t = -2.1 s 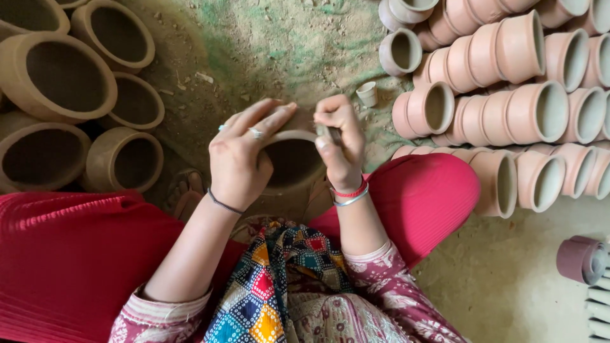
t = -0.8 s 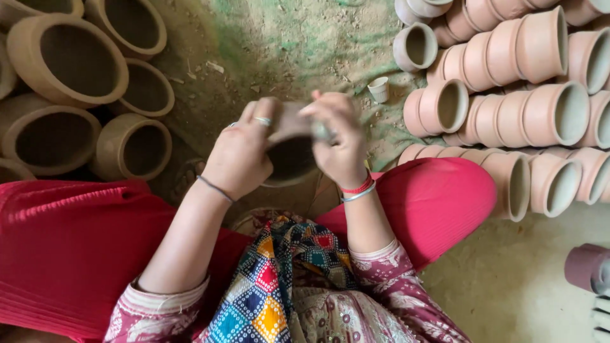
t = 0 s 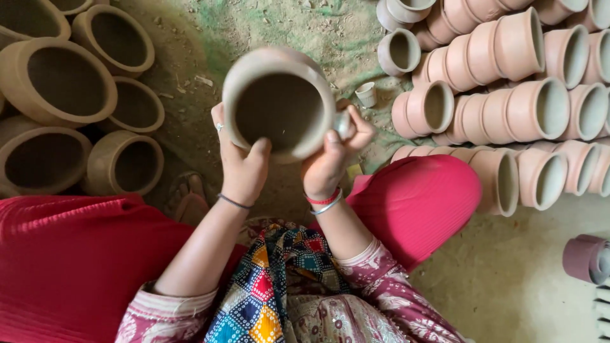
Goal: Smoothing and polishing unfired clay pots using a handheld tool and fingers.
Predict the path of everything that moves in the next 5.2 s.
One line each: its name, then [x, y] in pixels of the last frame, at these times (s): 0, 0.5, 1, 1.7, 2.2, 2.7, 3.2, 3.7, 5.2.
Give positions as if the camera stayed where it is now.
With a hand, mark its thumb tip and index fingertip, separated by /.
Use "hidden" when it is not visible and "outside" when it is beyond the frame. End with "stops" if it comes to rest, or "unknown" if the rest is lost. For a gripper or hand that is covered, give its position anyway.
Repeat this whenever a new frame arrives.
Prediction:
wide unfired clay pot: [278, 105] [277, 158] [259, 114] [287, 139] [292, 132] [277, 155] [277, 148] [272, 138] [260, 129]
metal ring scraping tool: [342, 124] [304, 138] [342, 103] [314, 86] [329, 98] [289, 121] [311, 120] [301, 140] [292, 151]
left hand: [261, 141]/[235, 99] [250, 161]/[251, 121] [224, 133]/[219, 78] [245, 137]/[262, 86] [267, 136]/[273, 148] [247, 123]/[243, 164] [249, 122]/[247, 158] [253, 127]/[248, 160] [210, 110]/[218, 151]
right hand: [335, 134]/[350, 110] [304, 150]/[297, 130] [337, 112]/[351, 81] [332, 102]/[312, 78] [335, 104]/[334, 69] [295, 128]/[271, 95] [297, 135]/[309, 86] [279, 145]/[302, 109] [264, 155]/[296, 116]

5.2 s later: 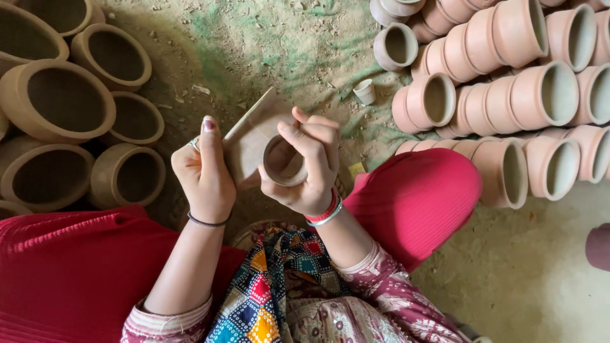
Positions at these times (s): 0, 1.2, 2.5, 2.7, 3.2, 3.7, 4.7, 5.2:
wide unfired clay pot: [255, 138] [237, 132] [256, 141] [255, 141] [253, 141] [234, 132] [240, 136] [229, 129]
metal ring scraping tool: [285, 160] [278, 167] [270, 161] [269, 161] [269, 166] [264, 170] [274, 172] [260, 174]
left hand: [205, 124]/[216, 163] [179, 118]/[200, 155] [247, 132]/[243, 164] [247, 133]/[245, 164] [240, 129]/[241, 164] [210, 116]/[218, 147] [189, 111]/[210, 153] [199, 116]/[211, 148]
right hand: [258, 165]/[286, 125] [257, 177]/[274, 140] [246, 176]/[268, 129] [244, 175]/[269, 131] [250, 176]/[267, 138] [249, 182]/[265, 143] [250, 183]/[267, 140] [242, 183]/[253, 143]

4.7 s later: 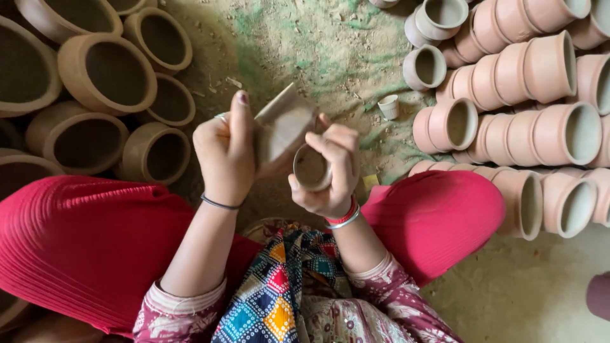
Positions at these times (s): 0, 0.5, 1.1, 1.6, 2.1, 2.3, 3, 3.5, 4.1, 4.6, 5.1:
wide unfired clay pot: [279, 129] [270, 120] [287, 129] [309, 157] [306, 146] [299, 145] [284, 135] [298, 139] [294, 153] [306, 161] [292, 144]
metal ring scraping tool: [312, 167] [298, 166] [374, 121] [355, 137] [352, 129] [348, 125] [338, 127] [351, 146] [337, 143] [350, 119] [348, 156]
left hand: [237, 97]/[248, 140] [246, 103]/[249, 137] [242, 156]/[277, 108] [264, 172]/[301, 126] [318, 194]/[312, 126] [326, 200]/[320, 148] [329, 184]/[325, 153] [289, 181]/[300, 120] [308, 203]/[319, 186] [311, 216]/[323, 190] [291, 207]/[299, 164]
right hand: [288, 173]/[310, 135] [279, 173]/[295, 136] [386, 143]/[377, 86] [363, 156]/[341, 119] [359, 144]/[341, 112] [357, 139]/[336, 107] [340, 140]/[325, 105] [347, 156]/[342, 113] [337, 150]/[328, 115] [361, 125]/[339, 100] [342, 173]/[338, 130]

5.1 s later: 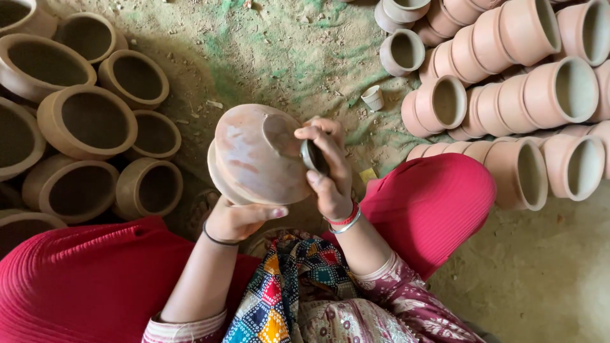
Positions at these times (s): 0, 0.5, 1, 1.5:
wide unfired clay pot: [260, 156] [267, 165] [297, 175] [254, 134]
metal ring scraping tool: [314, 158] [308, 152] [301, 161] [295, 169]
left hand: [273, 217]/[276, 172] [292, 209]/[303, 192] [293, 222]/[311, 208] [196, 133]/[221, 112]
right hand: [310, 176]/[300, 134] [306, 163]/[294, 129] [311, 134]/[281, 130] [287, 178]/[300, 137]

